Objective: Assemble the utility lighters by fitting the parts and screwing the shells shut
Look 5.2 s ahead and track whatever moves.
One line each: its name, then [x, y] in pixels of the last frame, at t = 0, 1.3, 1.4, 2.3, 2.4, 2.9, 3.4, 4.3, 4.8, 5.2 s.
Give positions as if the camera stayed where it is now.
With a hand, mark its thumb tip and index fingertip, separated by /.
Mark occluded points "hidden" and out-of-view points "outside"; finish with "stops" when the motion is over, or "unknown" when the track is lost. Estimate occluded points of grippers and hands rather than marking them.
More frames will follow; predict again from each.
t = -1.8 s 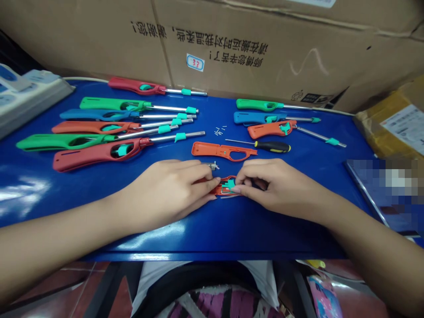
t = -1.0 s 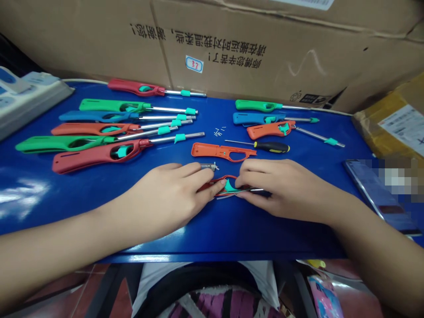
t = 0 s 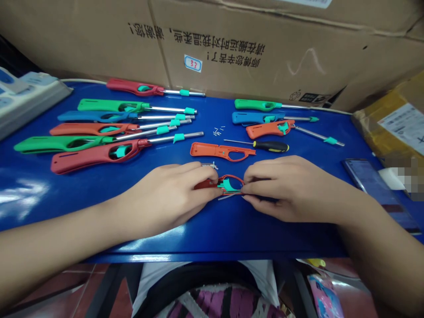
orange utility lighter body: [225, 186] [226, 183] [227, 182] [225, 182] [225, 181] stops
clear lighter gas tank: [206, 166] [206, 166] [206, 166] [202, 167] [201, 163] [208, 174] [210, 172] [213, 178] stops
left hand: [214, 199]/[220, 193] [214, 193]/[215, 190] [215, 192]/[219, 188] [209, 173]/[206, 167] [209, 169]/[207, 165] [213, 169]/[210, 180] [216, 173]/[212, 181] [220, 177]/[213, 190] stops
right hand: [249, 196]/[249, 200] [236, 209]/[235, 187] [236, 203]/[234, 185] [233, 190]/[226, 179] [234, 191]/[226, 179] [239, 185]/[238, 186] [238, 179]/[240, 180] [235, 176]/[235, 182] stops

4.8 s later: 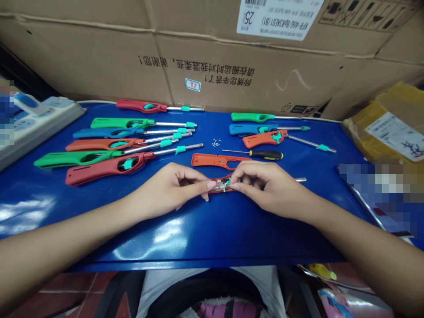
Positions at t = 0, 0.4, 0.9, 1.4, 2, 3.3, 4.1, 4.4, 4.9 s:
left hand: [218, 186]/[215, 198] [218, 186]/[213, 198] [216, 185]/[213, 196] [217, 187]/[215, 196] [216, 188]/[217, 195] [217, 186]/[218, 194] [215, 186]/[217, 189] [211, 185]/[212, 188] [209, 183]/[213, 182]
right hand: [233, 184]/[234, 189] [234, 185]/[232, 190] [235, 185]/[232, 190] [233, 185]/[231, 189] [231, 186]/[229, 191] [230, 184]/[228, 188] [230, 189]/[229, 184] [228, 195]/[222, 178] [229, 195]/[221, 181]

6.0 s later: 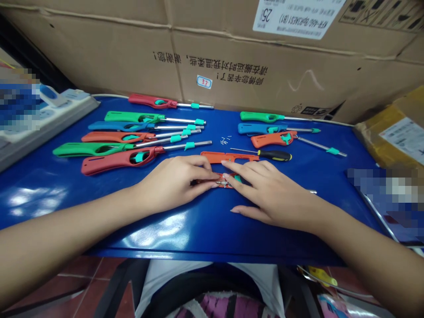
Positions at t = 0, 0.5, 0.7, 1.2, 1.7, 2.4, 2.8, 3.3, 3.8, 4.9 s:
orange lighter shell cover: [229, 158] [229, 158] [229, 158] [229, 158] [229, 158] [229, 158] [229, 158] [234, 153] [232, 168] [232, 179]
left hand: [216, 185]/[223, 181] [217, 185]/[225, 179] [217, 184]/[226, 179] [213, 174]/[214, 175] [215, 177]/[214, 176] [217, 177]/[218, 178] [212, 176]/[218, 172] [210, 164]/[221, 154] [213, 181]/[218, 165] [213, 188]/[219, 179]
right hand: [234, 208]/[225, 178] [235, 210]/[225, 180] [235, 210]/[225, 180] [259, 171]/[265, 177] [257, 184]/[268, 184] [256, 184]/[263, 181] [258, 171]/[258, 173] [255, 162]/[256, 164] [248, 167]/[246, 157] [242, 190]/[240, 174]

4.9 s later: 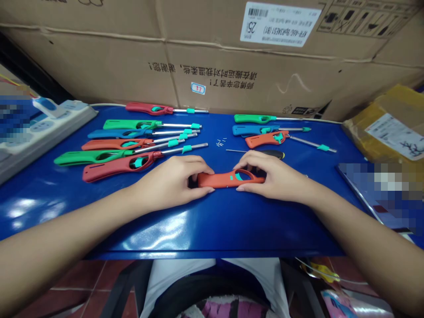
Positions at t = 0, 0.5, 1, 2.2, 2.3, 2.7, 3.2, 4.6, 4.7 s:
orange utility lighter body: [229, 180] [230, 181] [228, 177] [225, 170] [224, 172] [224, 177] [226, 183] [220, 162] [219, 161]
orange lighter shell cover: [229, 178] [229, 179] [227, 174] [222, 168] [221, 170] [222, 176] [223, 182] [217, 161] [216, 161]
left hand: [210, 188]/[216, 179] [212, 189]/[215, 180] [210, 183]/[214, 175] [215, 162]/[207, 181] [217, 165]/[214, 176] [219, 187]/[230, 175] [221, 194]/[229, 182] [212, 157]/[211, 158] [215, 163]/[214, 159]
right hand: [238, 189]/[236, 174] [239, 188]/[236, 174] [240, 182]/[233, 176] [240, 185]/[231, 163] [240, 183]/[227, 165] [238, 185]/[226, 172] [233, 187]/[225, 182] [248, 167]/[247, 166] [248, 168]/[245, 166]

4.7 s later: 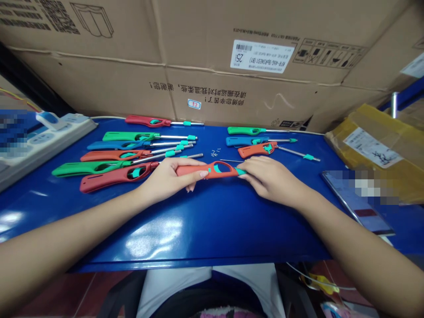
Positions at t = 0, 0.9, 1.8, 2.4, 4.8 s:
orange utility lighter body: [213, 170] [214, 172] [214, 182] [211, 177] hidden
orange lighter shell cover: [211, 170] [211, 172] [211, 181] [209, 176] hidden
left hand: [210, 173]/[209, 169] [211, 175]/[212, 170] [207, 192]/[213, 182] [209, 183]/[215, 175] unknown
right hand: [240, 177]/[238, 175] [243, 175]/[237, 174] [235, 185]/[235, 185] [235, 180]/[232, 179] [245, 165]/[242, 161]

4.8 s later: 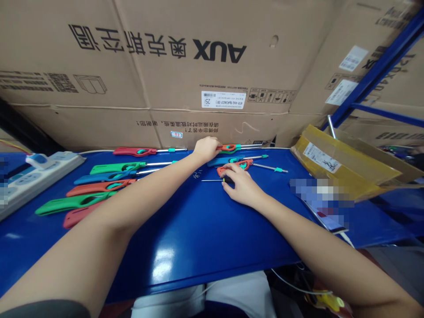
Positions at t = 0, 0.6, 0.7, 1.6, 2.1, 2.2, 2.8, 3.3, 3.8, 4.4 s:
blue utility lighter body: [226, 162] [229, 162] [229, 161] [189, 180] [194, 208] [195, 208] [201, 216] [200, 216] [200, 209] [203, 201]
blue lighter shell cover: [224, 160] [227, 160] [227, 160] [190, 174] [191, 204] [193, 204] [184, 194] [186, 196] [186, 185] [187, 224]
right hand: [223, 183]/[221, 180] [224, 183]/[222, 179] [224, 183]/[222, 179] [230, 172]/[225, 170] [232, 192]/[233, 194] [228, 202]/[233, 203] [230, 208]/[231, 209] [211, 224]/[208, 215] [212, 218]/[216, 215] [217, 205]/[215, 202]

